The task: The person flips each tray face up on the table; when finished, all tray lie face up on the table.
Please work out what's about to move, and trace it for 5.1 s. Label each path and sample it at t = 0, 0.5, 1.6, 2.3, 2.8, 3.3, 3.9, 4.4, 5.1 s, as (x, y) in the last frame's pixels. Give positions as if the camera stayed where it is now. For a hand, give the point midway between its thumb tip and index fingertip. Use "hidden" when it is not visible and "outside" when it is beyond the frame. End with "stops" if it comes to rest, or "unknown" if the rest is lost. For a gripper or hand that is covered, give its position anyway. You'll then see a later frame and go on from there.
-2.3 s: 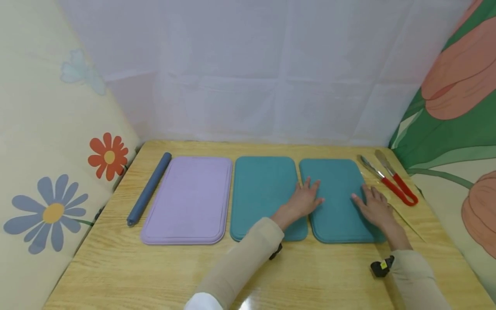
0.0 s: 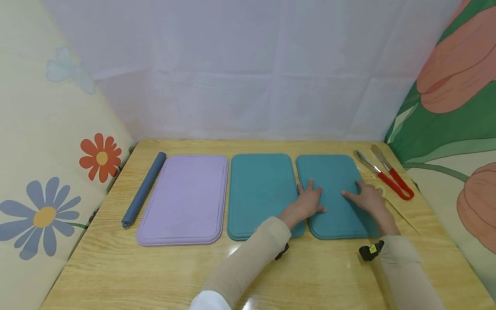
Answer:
teal plastic tray: (338, 195) (338, 196) (339, 195) (342, 193) (343, 192) (345, 191) (345, 189) (344, 187) (344, 185)
right hand: (333, 186) (336, 186) (340, 181) (351, 177) (355, 179) (355, 176) (356, 172) (355, 167) (352, 161)

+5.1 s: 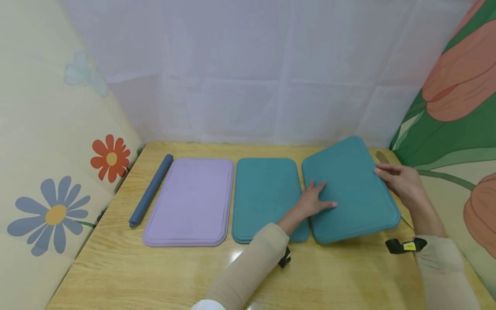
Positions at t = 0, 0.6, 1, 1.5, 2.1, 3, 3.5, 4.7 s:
teal plastic tray: (349, 190) (348, 188) (348, 187) (346, 186) (344, 185) (339, 184) (338, 184) (334, 183)
right hand: (357, 166) (354, 160) (351, 159) (348, 155) (344, 154) (335, 151) (333, 148) (326, 148)

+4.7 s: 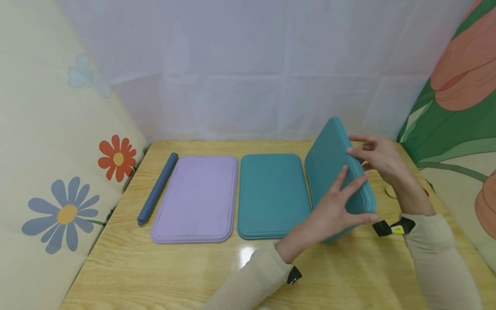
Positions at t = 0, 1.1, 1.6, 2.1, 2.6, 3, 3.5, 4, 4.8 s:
teal plastic tray: (339, 178) (338, 176) (335, 175) (330, 174) (320, 176) (318, 176) (316, 180) (322, 184) (337, 187)
left hand: (353, 193) (348, 191) (344, 192) (337, 192) (320, 190) (309, 188) (298, 189) (294, 187) (299, 192)
right hand: (330, 143) (329, 140) (329, 141) (320, 166) (311, 175) (310, 176) (315, 182) (321, 186) (344, 184)

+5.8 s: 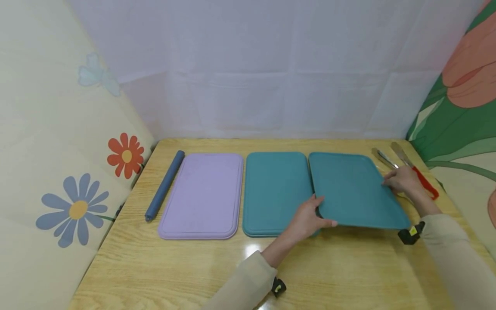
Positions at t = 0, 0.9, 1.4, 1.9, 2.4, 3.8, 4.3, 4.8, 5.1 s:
left hand: (313, 207) (317, 217) (319, 216) (319, 211) (317, 208) (277, 194) (257, 195) (251, 198) (251, 200)
right hand: (366, 182) (367, 185) (371, 184) (372, 182) (370, 182) (338, 170) (320, 172) (297, 175) (290, 178)

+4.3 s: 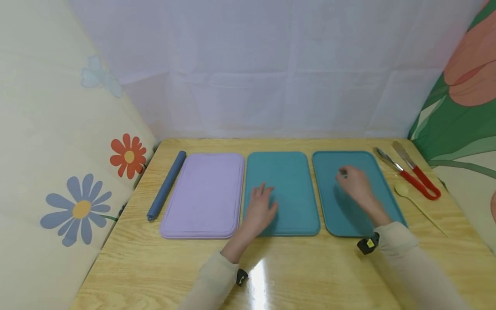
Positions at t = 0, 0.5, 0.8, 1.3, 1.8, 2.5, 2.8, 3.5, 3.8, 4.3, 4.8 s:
left hand: (258, 194) (252, 198) (251, 199) (251, 201) (254, 207) (257, 216) (257, 218) (258, 217) (258, 216) (257, 216) (255, 213)
right hand: (320, 172) (298, 175) (290, 177) (284, 180) (284, 181) (284, 177) (284, 176) (288, 172) (292, 170) (297, 171) (297, 169)

